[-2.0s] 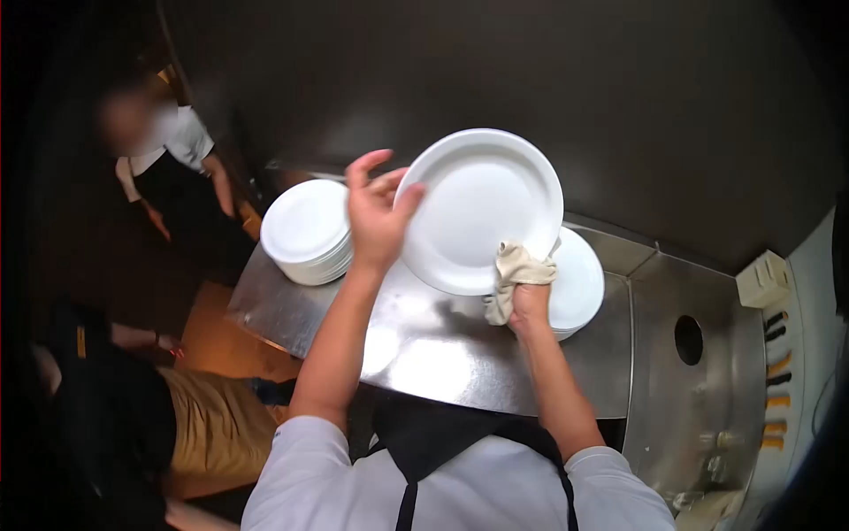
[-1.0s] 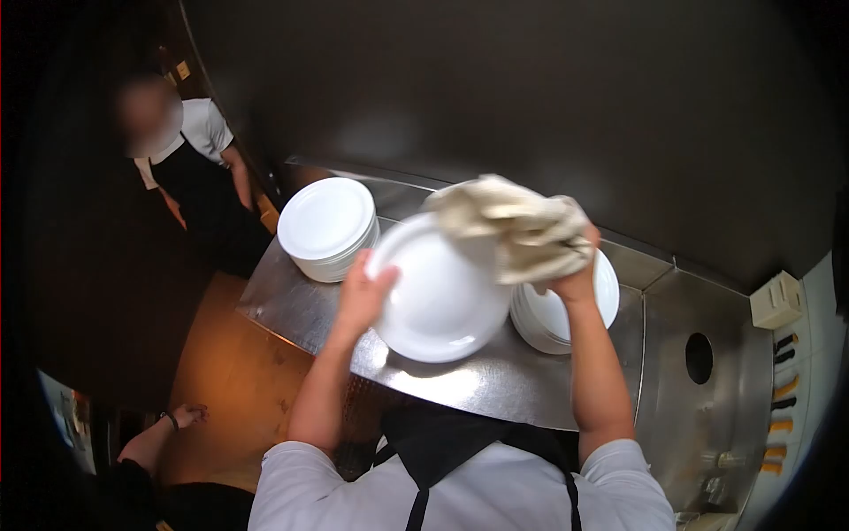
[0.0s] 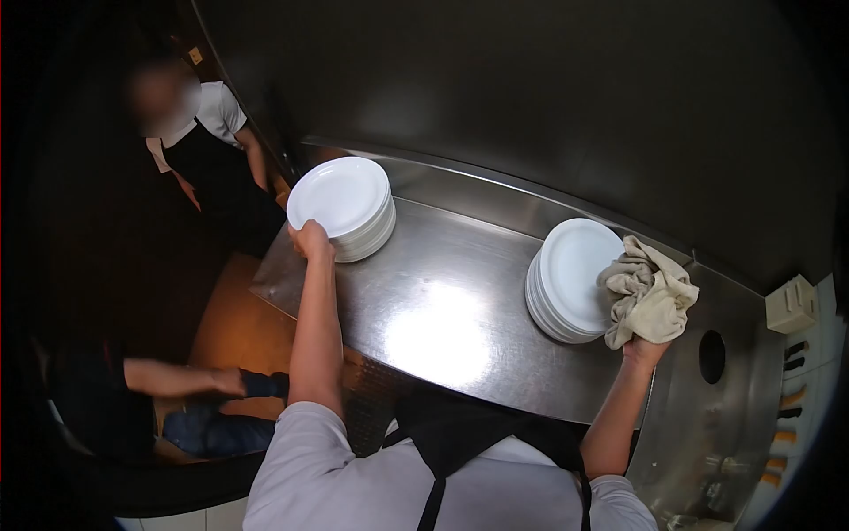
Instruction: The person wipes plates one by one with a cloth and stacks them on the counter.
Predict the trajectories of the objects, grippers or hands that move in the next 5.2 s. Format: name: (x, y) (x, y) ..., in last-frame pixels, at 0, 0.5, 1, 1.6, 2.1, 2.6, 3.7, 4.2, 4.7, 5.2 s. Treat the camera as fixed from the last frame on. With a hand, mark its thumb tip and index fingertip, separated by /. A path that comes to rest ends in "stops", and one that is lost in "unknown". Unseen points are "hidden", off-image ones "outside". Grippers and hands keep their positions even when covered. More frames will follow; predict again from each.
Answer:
cream cloth: (647, 295) (558, 268) (566, 262) (630, 271) (587, 266) (500, 309) (533, 280) (509, 285) (445, 265) (589, 297)
white plate: (584, 275) (584, 275) (584, 275) (635, 273) (583, 253) (462, 262) (493, 230) (480, 213) (447, 315) (316, 223)
left hand: (310, 224)/(292, 217) (430, 212)/(402, 193) (536, 220)/(540, 222) (580, 236)/(570, 221) (568, 219)/(563, 234) (509, 266)/(502, 272) (468, 165)/(443, 166) (426, 228)/(419, 210) (447, 281)/(456, 256) (287, 239)/(280, 228)
right hand: (655, 300)/(663, 288) (552, 302)/(551, 270) (556, 298)/(558, 268) (633, 281)/(649, 261) (558, 295)/(569, 265) (473, 323)/(483, 282) (525, 272)/(526, 258) (506, 262)/(509, 251) (458, 272)/(456, 251) (600, 285)/(616, 268)

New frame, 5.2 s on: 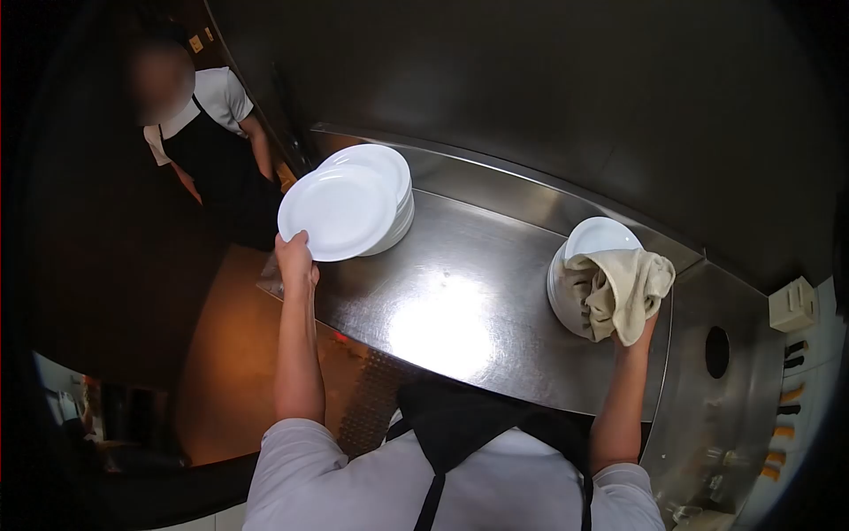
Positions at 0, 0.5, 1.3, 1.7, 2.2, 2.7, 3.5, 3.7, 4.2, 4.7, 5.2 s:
cream cloth: (618, 289) (632, 302) (619, 254) (618, 257) (617, 294) (590, 289) (640, 282) (633, 287) (686, 264) (546, 217) (536, 243)
white plate: (337, 212) (349, 188) stops
white plate: (602, 250) (602, 250) (602, 250) (602, 250) (602, 250) (602, 250) (604, 276) (609, 274) (604, 307) (510, 307) (490, 295)
left hand: (305, 230)/(297, 218) (323, 216)/(309, 208) (579, 281)/(559, 252) (578, 287)/(554, 253) (568, 258)/(557, 243) (562, 258)/(560, 244) (587, 245)/(573, 235) (587, 250)/(574, 231) (600, 242)/(591, 255) (521, 242)/(534, 253) (501, 229)/(511, 236)
right hand: (630, 279)/(642, 261) (654, 299)/(652, 281) (608, 264)/(625, 237) (609, 268)/(622, 239) (623, 312)/(621, 276) (591, 324)/(586, 289) (637, 309)/(646, 274) (639, 299)/(652, 268) (630, 301)/(636, 266) (516, 277)/(521, 255) (510, 282)/(513, 250)

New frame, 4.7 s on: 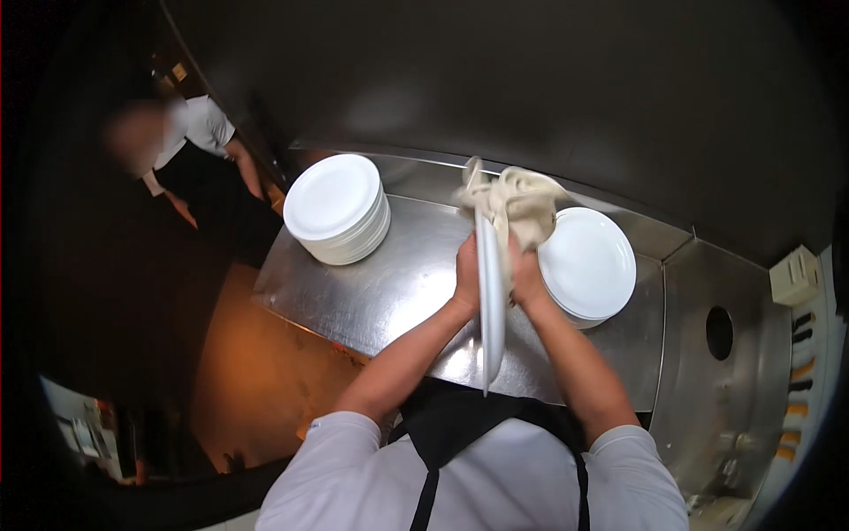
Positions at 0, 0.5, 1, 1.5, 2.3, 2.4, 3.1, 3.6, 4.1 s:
cream cloth: (512, 206) (505, 232) (550, 246) (553, 215) (520, 260) (534, 247) (526, 182) (538, 176) (520, 236)
white plate: (488, 299) (471, 288) (522, 166) (479, 241) (466, 218) (467, 237) (488, 278) (502, 292) (475, 170)
left hand: (488, 233)/(504, 243) (471, 222)/(483, 228) (464, 184)/(428, 144) (438, 242)/(449, 217) (421, 245)/(405, 223) (420, 254)/(413, 234) (431, 244)/(434, 235) (462, 236)/(459, 232) (361, 165)/(352, 134)
right hand: (488, 268)/(491, 245) (482, 273)/(482, 241) (554, 226)/(550, 213) (537, 236)/(539, 217) (507, 245)/(516, 228) (515, 244)/(522, 226) (532, 192)/(515, 179) (509, 245)/(498, 231) (519, 213)/(520, 202)

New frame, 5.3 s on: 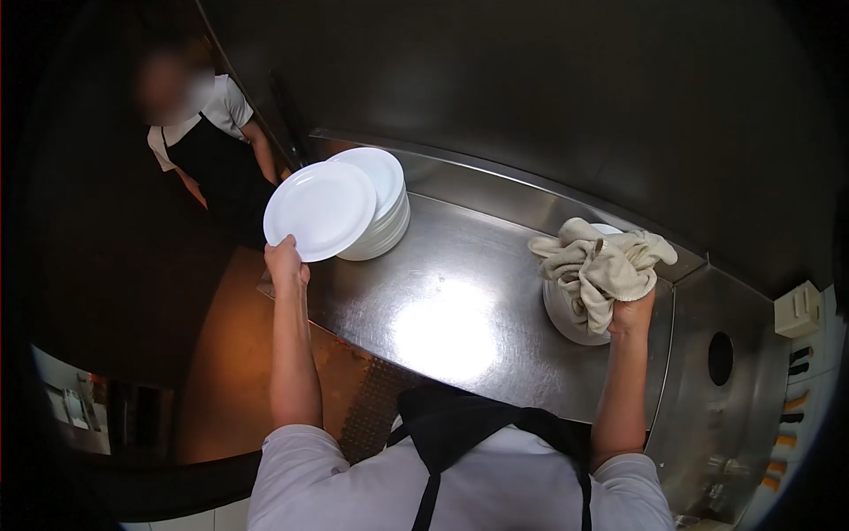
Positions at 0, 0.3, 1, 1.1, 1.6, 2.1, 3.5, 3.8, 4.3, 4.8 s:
cream cloth: (602, 268) (613, 279) (631, 261) (608, 245) (612, 245) (627, 265) (618, 253) (621, 249) (625, 293) (639, 274)
white plate: (320, 211) (323, 211) (352, 186) stops
white plate: (598, 255) (598, 255) (598, 255) (598, 255) (598, 255) (598, 255) (598, 255) (598, 255) (598, 255) (624, 278)
left hand: (293, 235)/(286, 225) (300, 236)/(294, 220) (442, 240)/(420, 217) (500, 255)/(488, 234) (542, 250)/(558, 250) (545, 249)/(560, 247) (589, 271)/(597, 243) (546, 246)/(561, 246) (569, 227)/(565, 230) (579, 235)/(572, 221)
right hand: (621, 261)/(624, 240) (632, 281)/(637, 255) (604, 271)/(614, 252) (582, 263)/(589, 243) (591, 272)/(599, 239) (615, 287)/(622, 259) (586, 277)/(614, 247) (598, 252)/(626, 234) (610, 315)/(625, 286) (632, 284)/(651, 259)

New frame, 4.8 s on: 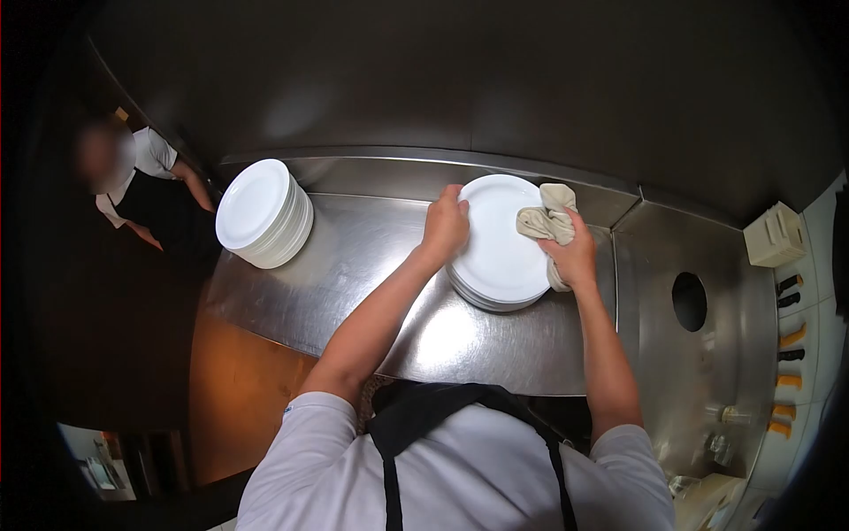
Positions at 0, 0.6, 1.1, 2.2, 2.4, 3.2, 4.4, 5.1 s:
cream cloth: (550, 227) (534, 217) (352, 271) (374, 239) (408, 270) (455, 220) (465, 185) (437, 288)
white plate: (503, 239) (476, 242) (380, 331) (356, 293) (363, 251) (364, 228) (412, 268) (377, 230)
left hand: (465, 200)/(459, 186) (446, 175)/(446, 196) (377, 220)/(409, 234) (361, 225)/(383, 240) (331, 195)/(341, 209) (313, 250)/(311, 229) (367, 218)/(374, 218) (326, 198)/(322, 202)
right hand: (543, 240)/(563, 209) (528, 251)/(536, 201) (337, 312)/(355, 236) (358, 254)/(354, 239) (368, 299)/(388, 254) (416, 236)/(430, 207) (457, 237)/(413, 225) (423, 255)/(414, 234)

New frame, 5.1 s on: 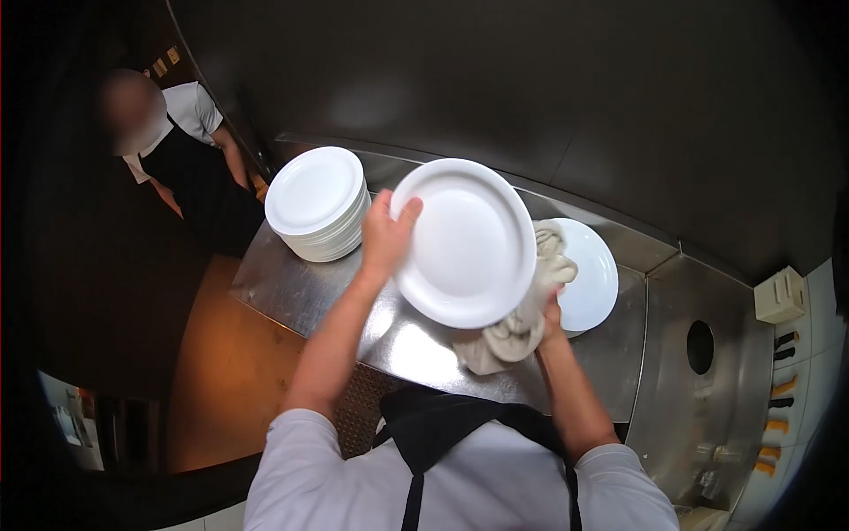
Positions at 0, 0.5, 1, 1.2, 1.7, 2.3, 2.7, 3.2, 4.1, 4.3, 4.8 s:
cream cloth: (528, 308) (524, 264) (509, 220) (428, 238) (523, 264) (596, 265) (573, 260) (594, 266) (603, 277) (627, 275) (558, 289)
white plate: (462, 243) (471, 192) (442, 261) (431, 295) (284, 214) (314, 190) stops
white plate: (578, 275) (578, 275) (578, 275) (578, 275) (578, 275) (578, 275) (578, 275) (578, 275) (582, 276) (599, 268) (527, 264)
left hand: (418, 201)/(408, 204) (431, 225)/(421, 207) (420, 253)/(425, 236) (413, 264)/(416, 249) (260, 235)/(250, 223) (297, 218)/(269, 232) (340, 258)/(311, 248) (468, 267)/(466, 253) (543, 238)/(537, 221) (565, 224)/(548, 220) (522, 214)/(529, 236)
right hand: (523, 276)/(510, 254) (506, 225)/(501, 218) (476, 229)/(478, 201) (424, 241)/(420, 209) (529, 252)/(530, 234) (595, 229)/(601, 217) (568, 279)/(602, 241) (583, 281)/(600, 255) (603, 279)/(622, 262) (629, 273)/(644, 260) (541, 305)/(542, 276)

